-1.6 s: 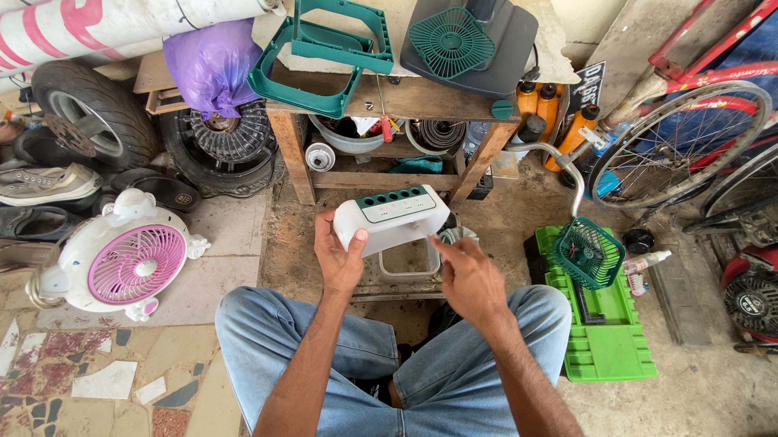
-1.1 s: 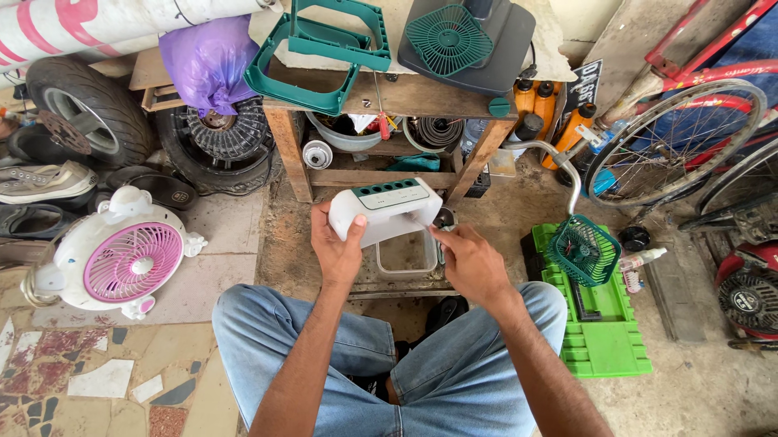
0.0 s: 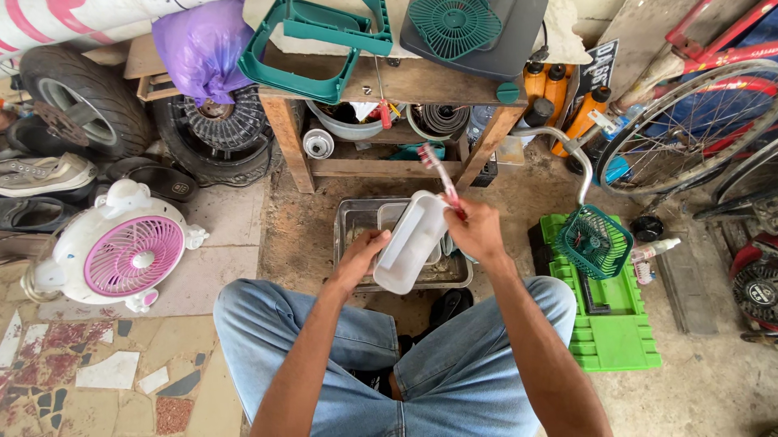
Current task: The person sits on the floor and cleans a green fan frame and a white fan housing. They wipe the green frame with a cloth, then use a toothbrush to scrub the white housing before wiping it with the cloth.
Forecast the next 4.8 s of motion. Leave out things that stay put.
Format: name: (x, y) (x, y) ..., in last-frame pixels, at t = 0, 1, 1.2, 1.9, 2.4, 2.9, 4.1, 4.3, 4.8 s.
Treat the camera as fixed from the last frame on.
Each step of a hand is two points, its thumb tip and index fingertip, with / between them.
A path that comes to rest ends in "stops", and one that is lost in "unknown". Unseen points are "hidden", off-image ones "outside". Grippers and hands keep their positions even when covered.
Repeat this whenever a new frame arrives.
white plastic fan housing: (410, 242) (376, 235) (375, 230) (387, 231) (385, 220) (386, 226) (378, 203) stops
red toothbrush: (445, 182) (405, 248) (422, 228) (403, 210) (408, 215) (409, 221) (407, 233) stops
left hand: (384, 234)/(386, 234) (358, 212)/(362, 221) (360, 208)/(356, 215) (375, 215)/(368, 212) (386, 227)/(367, 210) (385, 230)/(367, 215) (349, 208)/(352, 187) (354, 211)/(358, 188) (353, 212)/(354, 194)
right hand: (451, 211)/(444, 199) (419, 255)/(411, 250) (435, 237)/(422, 227) (418, 230)/(407, 210) (426, 240)/(419, 220) (429, 245)/(418, 223) (425, 257)/(413, 236) stops

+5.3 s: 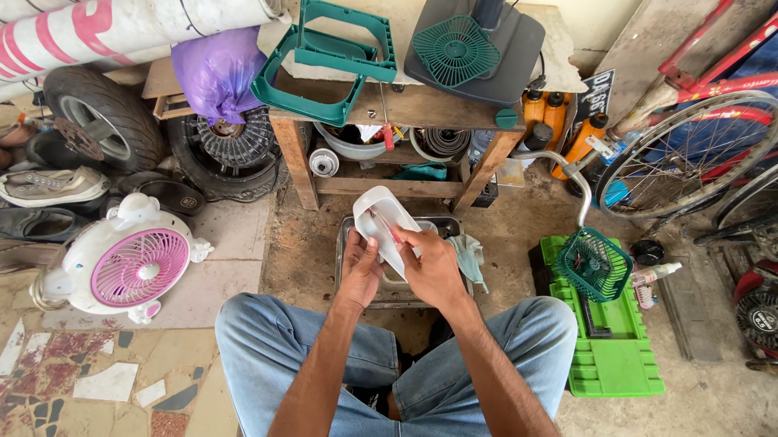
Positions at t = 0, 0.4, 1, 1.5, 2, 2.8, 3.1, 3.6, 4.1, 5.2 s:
white plastic fan housing: (385, 226) (390, 235) (388, 215) (396, 211) (371, 204) (363, 202) (386, 194) (404, 193) (402, 192) (390, 192)
red toothbrush: (393, 232) (407, 222) (421, 248) (417, 250) (436, 260) (418, 259) (427, 241) (421, 246) (430, 234) (428, 234)
left hand: (373, 239)/(373, 224) (388, 242)/(376, 222) (383, 218)/(367, 202) (396, 220)/(378, 198) (359, 207)/(351, 194) (345, 202)/(340, 190) (372, 200)/(364, 180) (397, 211)/(382, 177) (398, 211)/(380, 176) (376, 200)/(365, 173)
right hand: (400, 244)/(395, 227) (419, 236)/(405, 220) (438, 268)/(428, 251) (432, 267)/(421, 252) (454, 274)/(443, 257) (431, 264)/(427, 262) (445, 255)/(438, 243) (439, 260)/(428, 242) (445, 262)/(433, 242) (445, 257)/(437, 239)

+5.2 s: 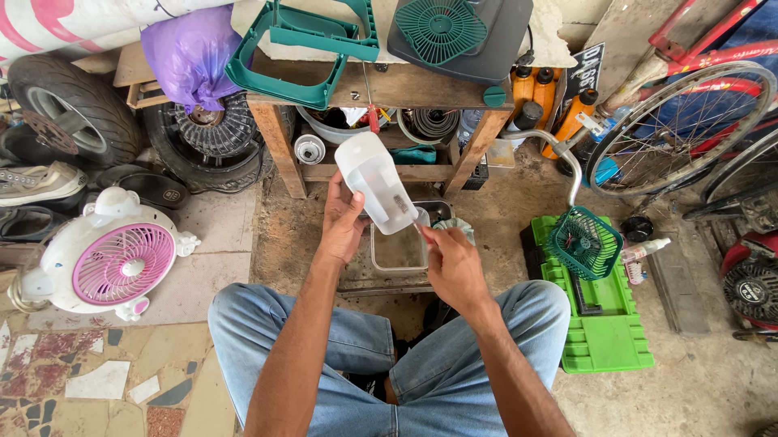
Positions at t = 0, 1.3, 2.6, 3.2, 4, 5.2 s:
white plastic fan housing: (376, 182) (425, 225) (404, 228) (401, 232) (373, 238) (394, 228)
red toothbrush: (416, 223) (437, 258) (439, 217) (437, 232) (405, 244) (413, 238)
left hand: (361, 192)/(350, 163) (423, 252)/(414, 208) (393, 261)/(408, 255) (385, 231)/(389, 236) (364, 238)/(355, 237) (380, 226)/(370, 218)
right hand: (433, 247)/(425, 229) (443, 267)/(435, 251) (443, 232)/(434, 250) (424, 250)/(420, 254) (414, 255)/(413, 235) (424, 258)/(418, 238)

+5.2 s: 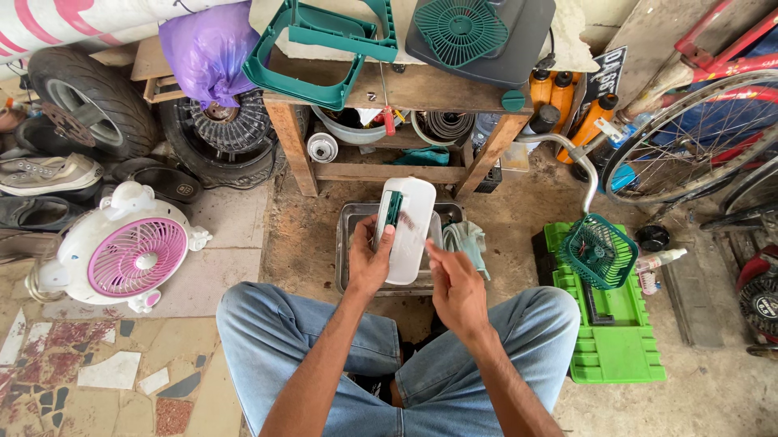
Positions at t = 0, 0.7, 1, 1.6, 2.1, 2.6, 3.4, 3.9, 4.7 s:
white plastic fan housing: (405, 229) (402, 212) (394, 204) (377, 191) (395, 206) (387, 208) (403, 229) stops
red toothbrush: (424, 242) (419, 207) (415, 234) (411, 256) (424, 223) (421, 253) (439, 210) (445, 211) (438, 216)
left hand: (391, 227)/(381, 218) (390, 212)/(382, 208) (380, 206)/(374, 203) (363, 196)/(358, 199) (379, 208)/(377, 207) (364, 208)/(377, 209) (394, 233)/(387, 224) (411, 253)/(387, 230) (400, 245)/(382, 224)
right hand: (435, 261)/(430, 241) (427, 225)/(426, 204) (419, 252)/(418, 232) (421, 277)/(419, 258) (437, 250)/(434, 233) (432, 281)/(432, 257) (445, 233)/(444, 212) (446, 236)/(447, 216) (441, 242)/(444, 220)

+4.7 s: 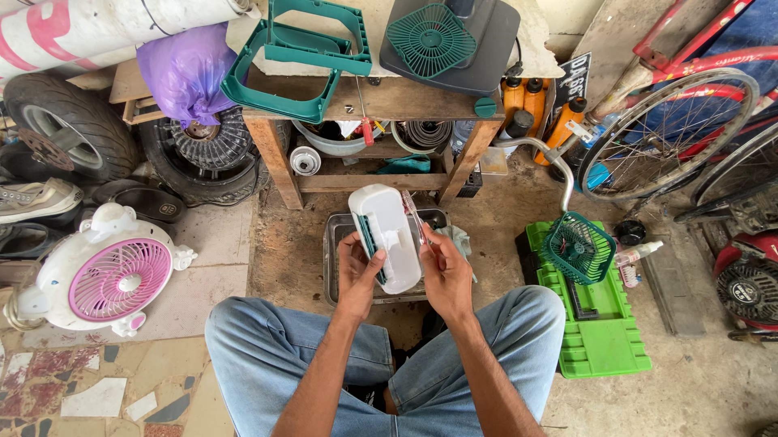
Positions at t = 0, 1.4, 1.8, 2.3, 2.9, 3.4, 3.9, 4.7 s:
white plastic fan housing: (385, 238) (385, 240) (374, 231) (377, 232) (376, 233) (377, 230) stops
red toothbrush: (419, 223) (420, 220) (396, 278) (396, 255) (390, 248) (397, 247) (424, 257) (405, 254)
left hand: (384, 253)/(366, 234) (374, 240)/(366, 233) (357, 229)/(358, 228) (350, 229)/(360, 233) (356, 232)/(360, 236) (363, 230)/(360, 233) (377, 225)/(367, 225) (376, 234)/(368, 230)
right hand: (423, 248)/(425, 227) (427, 244)/(425, 224) (411, 297)/(405, 278) (406, 277)/(402, 257) (400, 266)/(396, 245) (402, 267)/(401, 246) (436, 272)/(432, 256) (411, 265)/(413, 259)

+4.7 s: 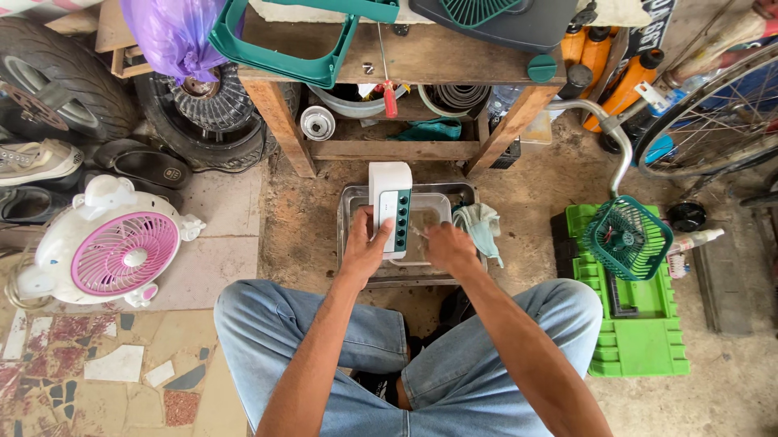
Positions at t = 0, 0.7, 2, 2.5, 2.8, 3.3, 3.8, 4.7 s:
white plastic fan housing: (390, 209) (405, 230) (387, 229) (391, 226) (391, 227) (411, 243) (423, 218) (424, 195)
red toothbrush: (424, 235) (443, 228) (438, 257) (444, 235) (452, 230) (479, 205) (495, 150) (422, 254)
left hand: (394, 219)/(384, 213) (405, 255)/(398, 230) (379, 261)/(394, 241) (379, 258)/(401, 234) (381, 260)/(403, 235) (403, 279)/(401, 246) (399, 227)/(395, 204) (412, 228)/(392, 203)
right hand: (431, 249)/(433, 241) (448, 257)/(445, 225) (452, 285)/(444, 253) (453, 271)/(451, 237) (460, 263)/(464, 229) (442, 245)/(462, 217) (464, 203)/(472, 171) (439, 281)/(424, 254)

